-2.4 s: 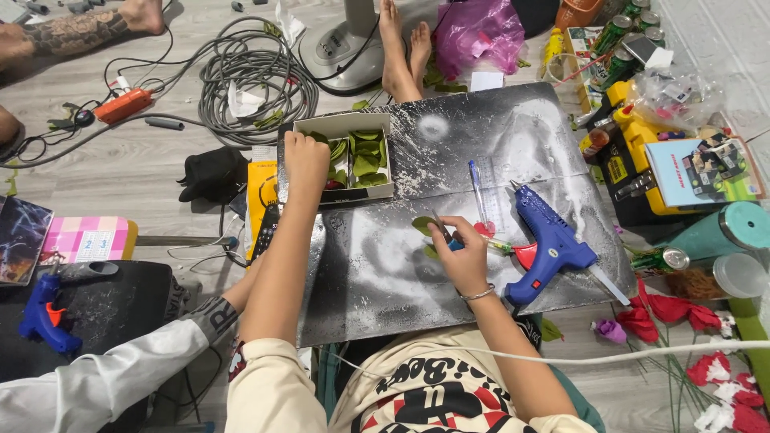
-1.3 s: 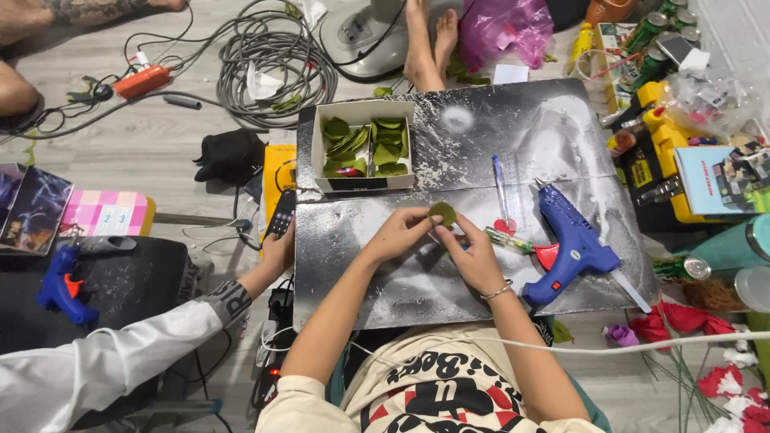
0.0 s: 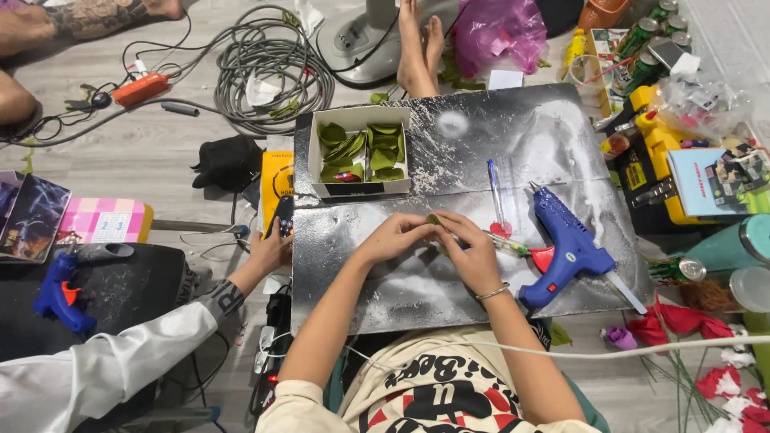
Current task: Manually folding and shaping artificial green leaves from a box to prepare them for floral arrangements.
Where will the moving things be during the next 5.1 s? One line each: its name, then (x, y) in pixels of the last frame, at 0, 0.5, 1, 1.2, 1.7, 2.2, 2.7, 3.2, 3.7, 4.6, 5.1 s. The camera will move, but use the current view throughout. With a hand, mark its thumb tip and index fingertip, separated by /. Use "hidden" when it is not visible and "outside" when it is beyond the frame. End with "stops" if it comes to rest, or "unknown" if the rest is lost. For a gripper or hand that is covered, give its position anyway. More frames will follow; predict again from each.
green artificial leaf: (433, 221) (436, 214) (437, 220) (437, 220) (431, 216) (436, 220) (432, 218) (413, 201) (418, 196) (425, 202) (422, 197)
small blue-handled tool: (461, 243) (471, 248) (466, 245) (464, 244) (459, 241) (459, 242) (460, 240) hidden hidden (444, 220) (463, 214)
left hand: (443, 227)/(450, 236) (435, 220)/(440, 236) (444, 227)/(451, 238) (443, 226)/(451, 234) (442, 226)/(449, 221) (440, 226)/(447, 223) (435, 219)/(441, 218) (416, 199)/(421, 197) (422, 200)/(425, 202) (428, 207)/(425, 215) (423, 207)/(422, 212)
right hand: (435, 228)/(430, 216) (448, 230)/(470, 197) (445, 228)/(444, 215) (446, 227)/(446, 215) (441, 229)/(435, 214) (439, 229)/(432, 216) (444, 227)/(435, 211) (424, 203)/(415, 193) (431, 203)/(423, 193) (424, 208)/(420, 195) (446, 194)/(444, 183)

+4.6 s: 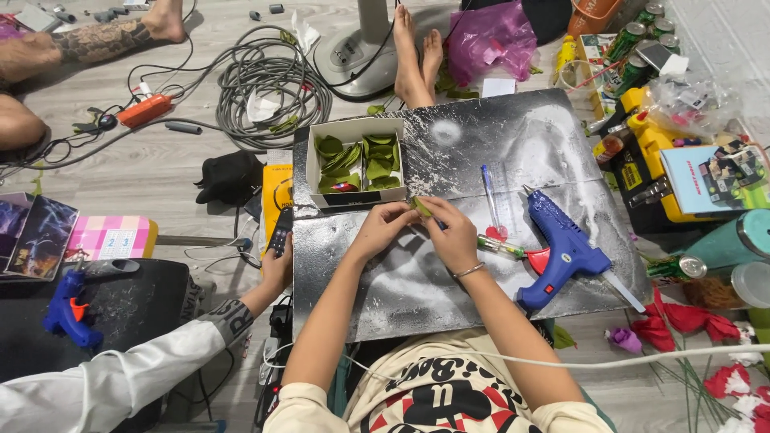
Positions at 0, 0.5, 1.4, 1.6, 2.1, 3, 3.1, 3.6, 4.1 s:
green artificial leaf: (421, 207) (417, 202) (412, 199) (408, 197) (404, 193) (418, 200) (414, 200) (421, 214) (419, 203)
small blue-handled tool: (440, 224) (458, 218) (465, 217) (455, 223) (444, 229) (449, 222) (450, 221) (441, 226) (452, 221)
left hand: (423, 212)/(422, 220) (419, 212)/(418, 217) (414, 209)/(413, 216) (413, 207)/(414, 213) (407, 202)/(412, 206) (416, 212)/(418, 221) stops
right hand: (420, 213)/(416, 201) (441, 198)/(438, 188) (448, 198)/(444, 185) (435, 202)/(439, 181) (417, 216)/(420, 182) (429, 204)/(425, 193) (428, 203)/(426, 189) (420, 218)/(410, 205) (432, 203)/(430, 192)

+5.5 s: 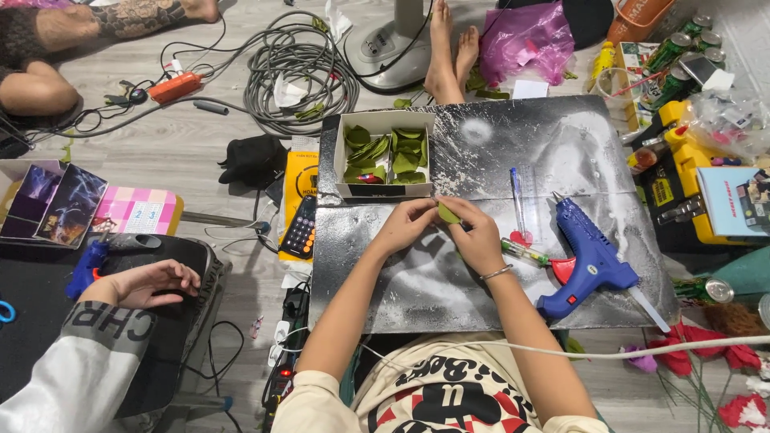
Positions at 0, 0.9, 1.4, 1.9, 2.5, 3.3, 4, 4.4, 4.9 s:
green artificial leaf: (448, 213) (443, 197) (446, 204) (435, 190) (438, 199) (444, 202) (438, 207) (437, 198) (439, 209)
right hand: (444, 215)/(436, 199) (443, 211)/(447, 189) (405, 238)/(401, 220) (434, 221)/(434, 207) (439, 217)/(443, 186) (453, 205)/(451, 195) (445, 216)/(436, 200) (451, 206)/(449, 194) (446, 219)/(435, 200)

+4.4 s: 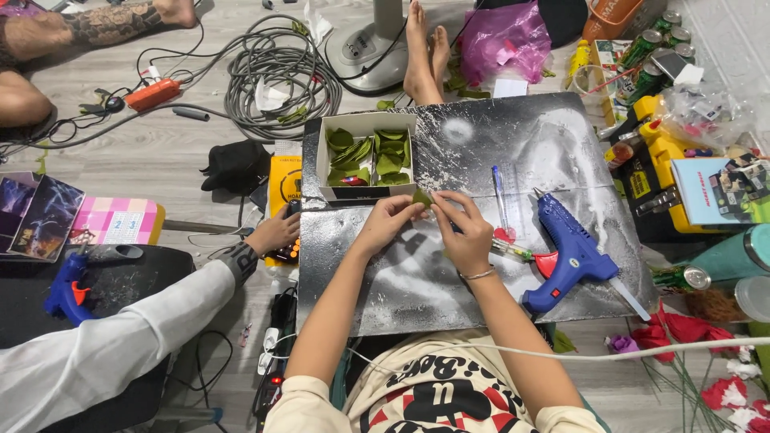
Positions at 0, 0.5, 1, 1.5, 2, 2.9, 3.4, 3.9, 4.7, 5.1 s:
green artificial leaf: (421, 198) (424, 209) (424, 209) (426, 210) (423, 198) (424, 196) (433, 212) (422, 199) (422, 197) (425, 205)
right hand: (436, 206)/(433, 194) (431, 219)/(420, 200) (432, 219)/(420, 199) (435, 219)/(422, 200) (436, 207)/(438, 192) (423, 215)/(436, 180) (431, 215)/(421, 200) (447, 201)/(448, 187) (431, 200)/(432, 190) (422, 214)/(420, 194)

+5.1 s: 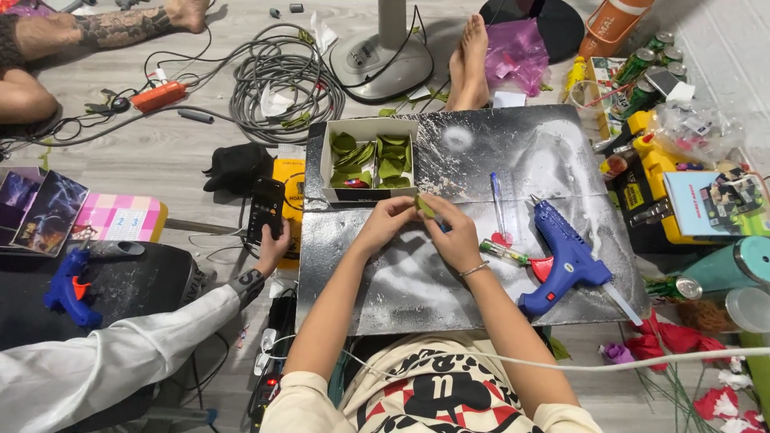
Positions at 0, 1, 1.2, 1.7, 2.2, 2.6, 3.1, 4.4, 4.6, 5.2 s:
green artificial leaf: (425, 207) (426, 212) (425, 212) (425, 213) (425, 211) (425, 211) (425, 211) (415, 192) (418, 197) (424, 210)
left hand: (424, 210)/(428, 206) (428, 213)/(430, 211) (428, 214)/(428, 213) (428, 212)/(428, 211) (429, 213)/(427, 211) (428, 213)/(426, 211) (428, 213)/(427, 211) (412, 197)/(414, 194) (419, 210)/(421, 204) (427, 213)/(427, 209)
right hand: (422, 216)/(420, 196) (424, 218)/(419, 201) (426, 218)/(419, 201) (428, 219)/(419, 202) (429, 219)/(420, 203) (429, 219)/(420, 204) (428, 219)/(419, 203) (427, 214)/(435, 189) (423, 215)/(434, 182) (427, 217)/(420, 204)

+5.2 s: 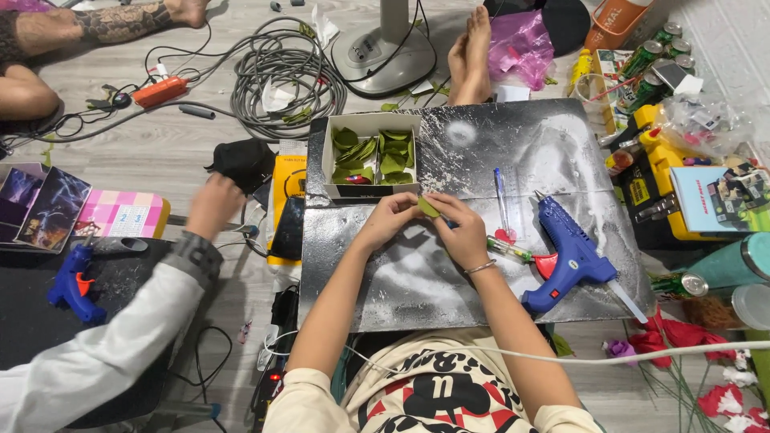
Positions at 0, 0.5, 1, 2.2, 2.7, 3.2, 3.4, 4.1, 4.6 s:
green artificial leaf: (427, 207) (422, 190) (429, 200) (429, 207) (430, 204) (427, 204) (426, 207) (425, 194) (426, 208)
right hand: (430, 214)/(423, 200) (432, 211)/(449, 175) (436, 208)/(432, 196) (427, 213)/(422, 199) (437, 209)/(430, 197) (424, 214)/(424, 195) (432, 214)/(424, 199) (429, 212)/(442, 181) (433, 213)/(425, 199)

